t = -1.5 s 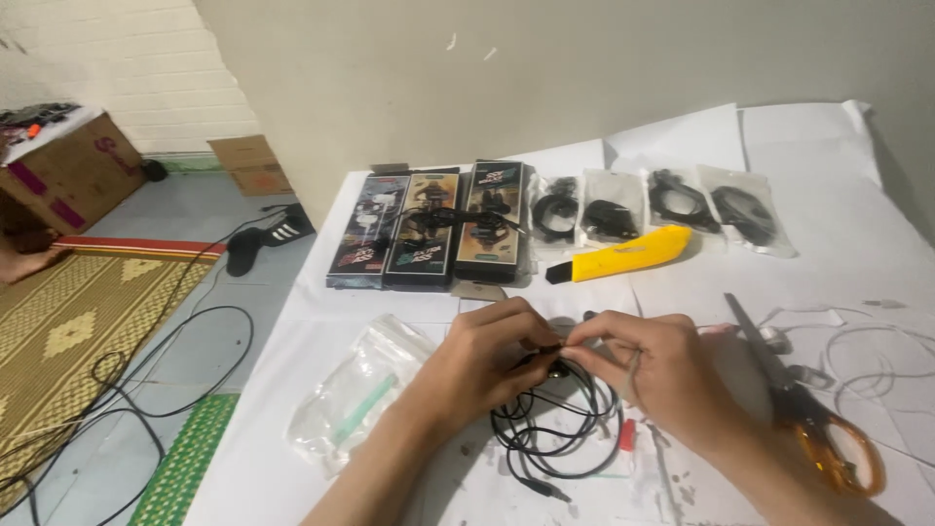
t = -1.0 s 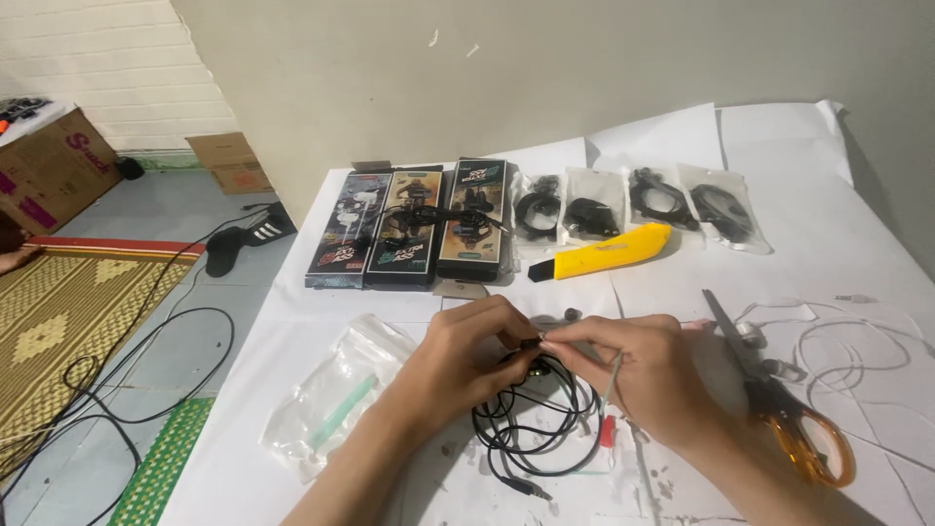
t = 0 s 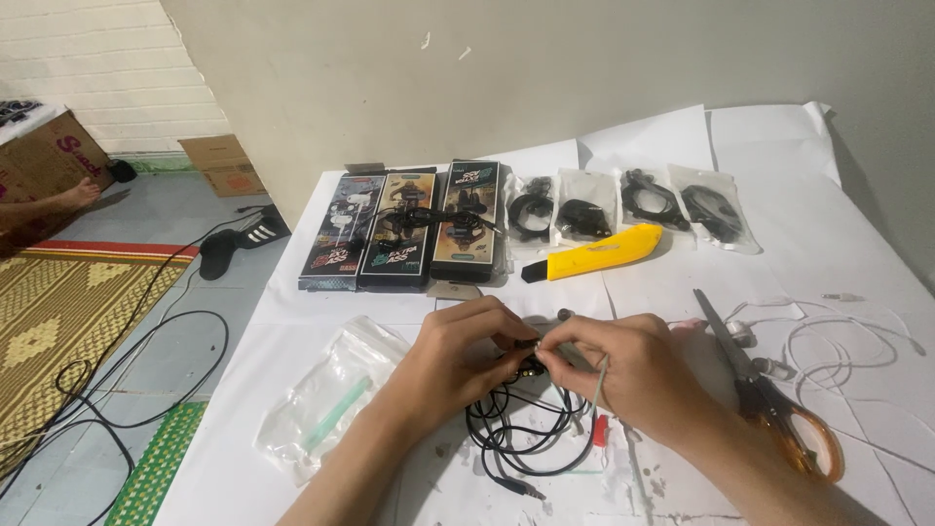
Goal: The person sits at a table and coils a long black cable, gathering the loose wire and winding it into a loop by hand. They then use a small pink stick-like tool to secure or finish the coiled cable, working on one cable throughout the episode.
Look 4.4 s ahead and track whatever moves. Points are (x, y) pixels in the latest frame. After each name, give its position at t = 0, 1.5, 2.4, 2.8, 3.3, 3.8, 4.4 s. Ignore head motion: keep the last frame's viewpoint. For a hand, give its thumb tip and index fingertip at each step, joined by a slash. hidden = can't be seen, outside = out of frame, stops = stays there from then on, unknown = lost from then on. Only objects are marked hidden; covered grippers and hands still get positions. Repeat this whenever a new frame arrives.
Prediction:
left hand: (519, 368)/(532, 346) (518, 367)/(521, 349) (516, 374)/(512, 350) (516, 372)/(512, 355) (517, 371)/(513, 352) (523, 376)/(524, 357) (529, 359)/(520, 343)
right hand: (547, 365)/(550, 353) (550, 360)/(544, 350) (547, 358)/(546, 345) (546, 363)/(542, 346) (548, 358)/(544, 346) (550, 362)/(539, 350) (555, 352)/(543, 335)

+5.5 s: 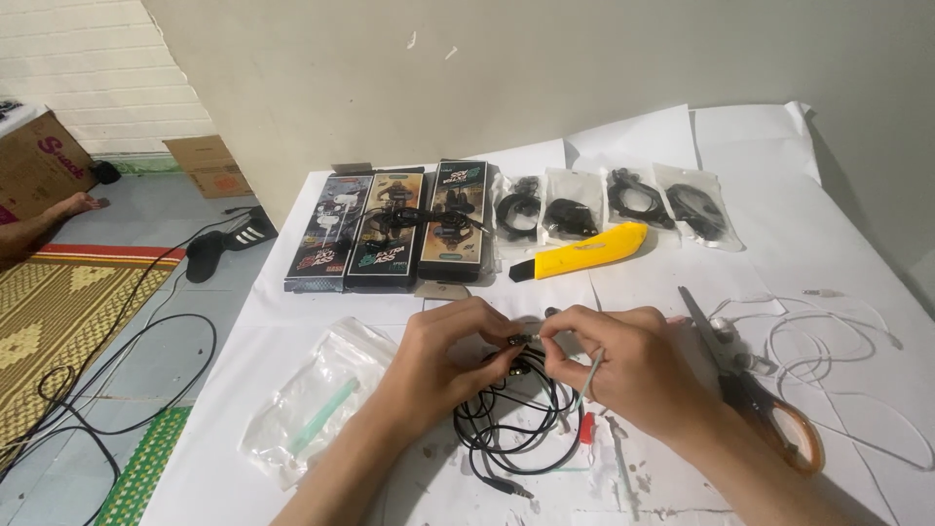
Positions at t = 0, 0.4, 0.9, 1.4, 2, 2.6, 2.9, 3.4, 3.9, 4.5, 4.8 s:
pink stick-like tool: hidden hidden hidden hidden (610, 390) (623, 386) (626, 401) (625, 423) stops
thin pale green stick: (592, 376) (602, 363) (588, 381) (601, 356) (575, 308) (581, 302) (572, 295) (557, 330) (563, 342) stops
left hand: (513, 366)/(514, 347) (516, 362)/(509, 346) (517, 361)/(508, 349) (515, 360)/(508, 346) stops
right hand: (546, 357)/(546, 342) (556, 344)/(556, 335) (540, 364)/(534, 346) (558, 335)/(566, 329) (570, 327)/(558, 294) (573, 301)/(568, 305) (582, 292)/(578, 306) (544, 339)/(540, 333) (545, 339)/(538, 339) (551, 346)/(549, 340) (543, 351)/(538, 347)

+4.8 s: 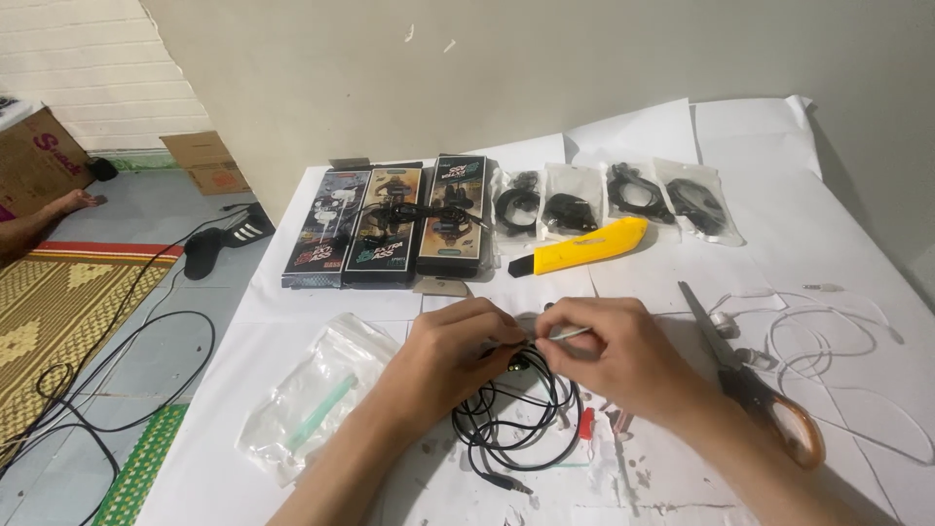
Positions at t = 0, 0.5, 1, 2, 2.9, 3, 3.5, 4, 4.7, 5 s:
pink stick-like tool: (624, 418) (624, 418) (624, 418) (624, 418) (624, 383) (636, 343) (557, 331) (543, 332) (531, 339) (531, 330)
thin pale green stick: (564, 333) (567, 331) (566, 333) (568, 335) (555, 312) (555, 312) hidden hidden hidden hidden
left hand: (513, 350)/(521, 346) (510, 350)/(516, 349) (515, 360)/(511, 348) (516, 361)/(519, 348) (506, 343)/(512, 321) (505, 342)/(508, 320) (512, 348)/(505, 320) (512, 356)/(515, 335) (518, 352)/(511, 324) (505, 344)/(503, 319)
right hand: (544, 347)/(539, 343) (552, 343)/(550, 336) (553, 356)/(550, 343) (553, 356)/(547, 347) (636, 397)/(631, 382) (638, 350)/(631, 341) (547, 344)/(538, 322) (538, 350)/(542, 333) (535, 344)/(538, 351) (530, 334)/(535, 343)

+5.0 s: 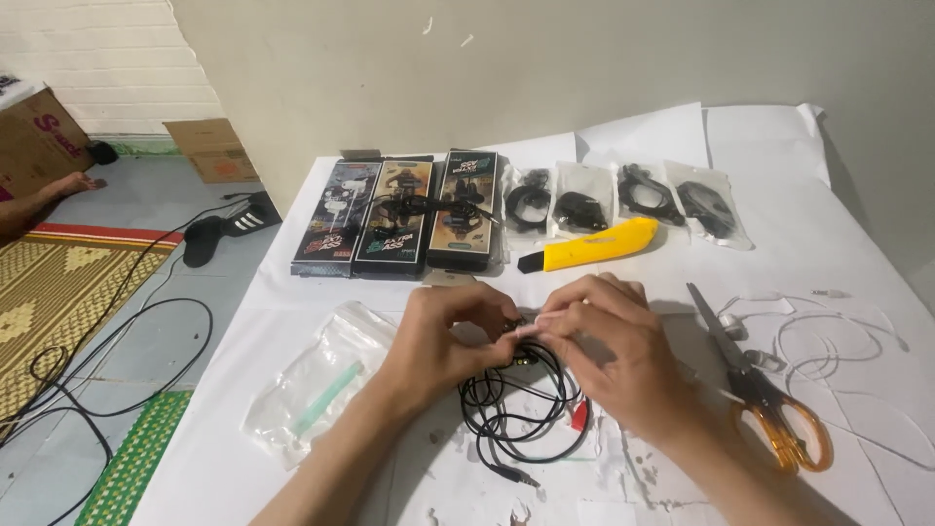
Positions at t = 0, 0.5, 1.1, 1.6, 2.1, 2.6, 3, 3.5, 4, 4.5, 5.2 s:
left hand: (514, 341)/(514, 316) (515, 352)/(509, 330) (526, 349)/(505, 334) (527, 342)/(505, 329) (533, 354)/(514, 342) (537, 355)/(515, 347) (542, 354)/(513, 352) (537, 351)/(517, 348) (540, 352)/(520, 348) stops
right hand: (539, 331)/(545, 341) (543, 343)/(540, 345) (549, 331)/(540, 321) (562, 317)/(545, 308) (553, 326)/(551, 310) (548, 336)/(558, 325) (544, 336)/(556, 327) (546, 336)/(556, 327) (552, 330)/(559, 322) (549, 331)/(557, 321) (542, 338)/(552, 327)

